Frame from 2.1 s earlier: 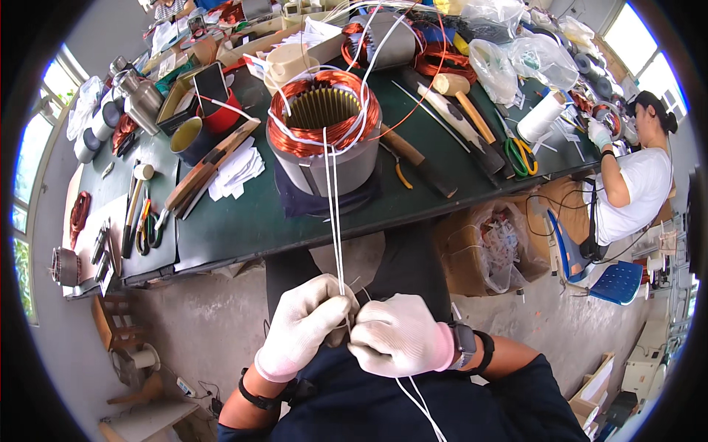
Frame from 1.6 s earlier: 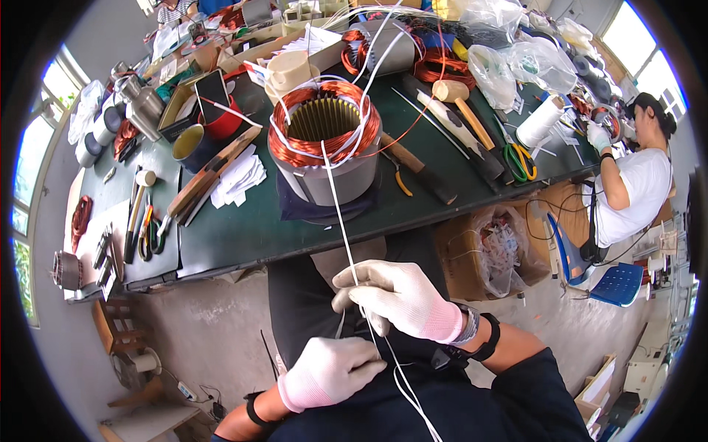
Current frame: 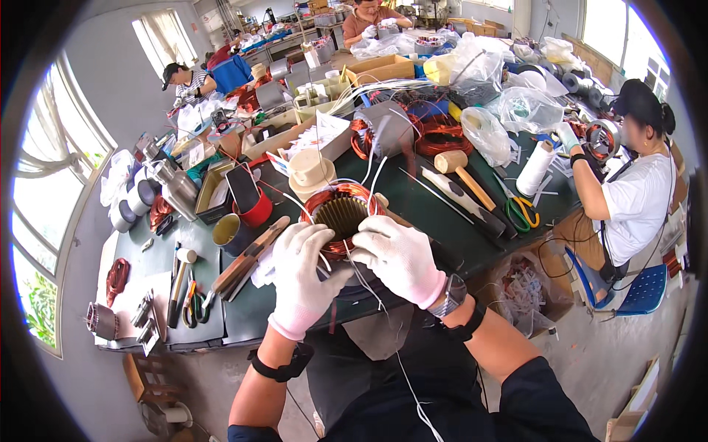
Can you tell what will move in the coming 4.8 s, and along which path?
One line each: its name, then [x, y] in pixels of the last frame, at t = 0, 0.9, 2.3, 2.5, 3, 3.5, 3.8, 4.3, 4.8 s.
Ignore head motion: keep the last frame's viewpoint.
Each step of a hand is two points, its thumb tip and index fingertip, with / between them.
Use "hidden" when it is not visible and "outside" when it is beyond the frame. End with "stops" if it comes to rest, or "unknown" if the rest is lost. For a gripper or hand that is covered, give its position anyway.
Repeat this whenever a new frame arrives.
white-sleeved copper lead wire: [377, 173] [377, 173] [377, 173] [377, 173] [378, 168] [377, 177] [380, 175] [378, 175] [383, 196]
white-sleeved copper lead wire: [324, 263] [327, 276] [368, 259] [364, 241] [367, 253] [367, 260] [364, 266] stops
left hand: [341, 268]/[328, 235] [312, 268]/[323, 243] [342, 268]/[346, 254] [335, 265]/[337, 251] [342, 266]/[323, 250] [344, 267]/[335, 250] [339, 266]/[335, 252] [336, 270]/[332, 252] [352, 270]/[332, 243]
right hand: [356, 252]/[362, 241] [359, 267]/[361, 264] [390, 262]/[382, 246] [392, 244]/[391, 236] [382, 172]/[374, 155] [383, 161]/[373, 152] [395, 168]/[388, 151] [393, 144]/[382, 130] [403, 183]/[394, 172]

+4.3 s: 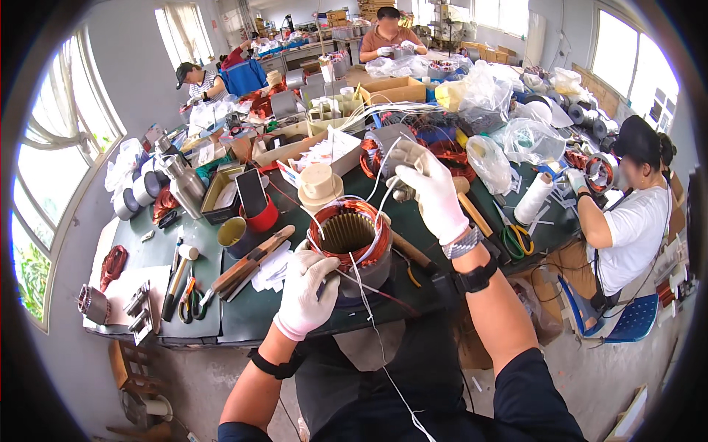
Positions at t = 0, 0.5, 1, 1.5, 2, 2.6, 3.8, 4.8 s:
white-sleeved copper lead wire: [387, 196] [391, 215] [394, 248] [373, 249] [393, 207] [398, 203] [380, 219] [379, 224]
white-sleeved copper lead wire: [360, 283] [363, 279] [367, 282] [368, 282] [370, 281] stops
left hand: [337, 280]/[336, 263] [353, 282]/[337, 255] [360, 283]/[337, 256] [356, 286]/[340, 257] [360, 285]/[342, 260] [367, 289]/[341, 258] [347, 277]/[343, 274] [345, 277]/[343, 272]
right hand: [402, 168]/[393, 153] [408, 205]/[400, 194] [398, 236]/[397, 229] [387, 259]/[381, 252] [418, 237]/[415, 233] [420, 229]/[416, 224] [390, 241]/[392, 228] [378, 244]/[381, 214]

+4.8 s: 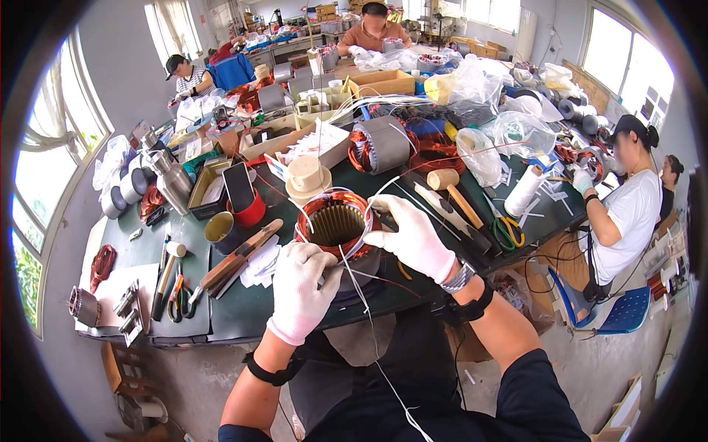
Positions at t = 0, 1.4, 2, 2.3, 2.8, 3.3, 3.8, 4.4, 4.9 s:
white-sleeved copper lead wire: [365, 274] [364, 268] [365, 265] [367, 264] [367, 265] [368, 264] stops
right hand: [368, 237]/[371, 207] [368, 244]/[372, 216] [367, 241]/[371, 204] [363, 246]/[369, 191] [363, 245]/[365, 187] [364, 242]/[365, 192] [443, 304]/[444, 287] [376, 264]/[372, 261] [372, 306]/[375, 291]

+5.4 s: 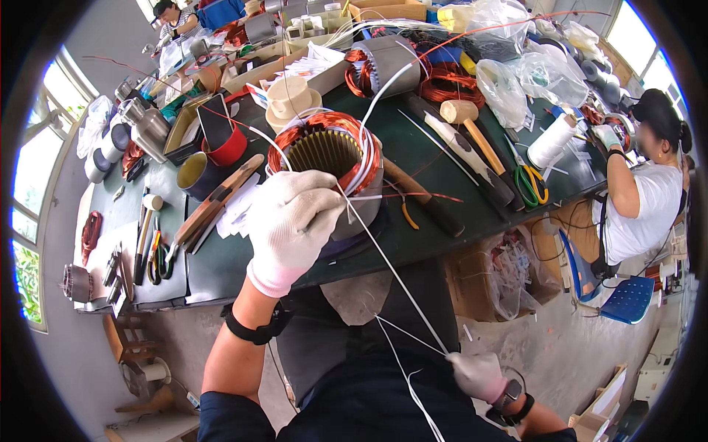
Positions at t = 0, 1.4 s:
white binding cord: [415, 304] [341, 252]
thin metal lacing needle: [310, 223] [324, 207]
right hand: [454, 362]/[443, 355] [366, 241]/[364, 262]

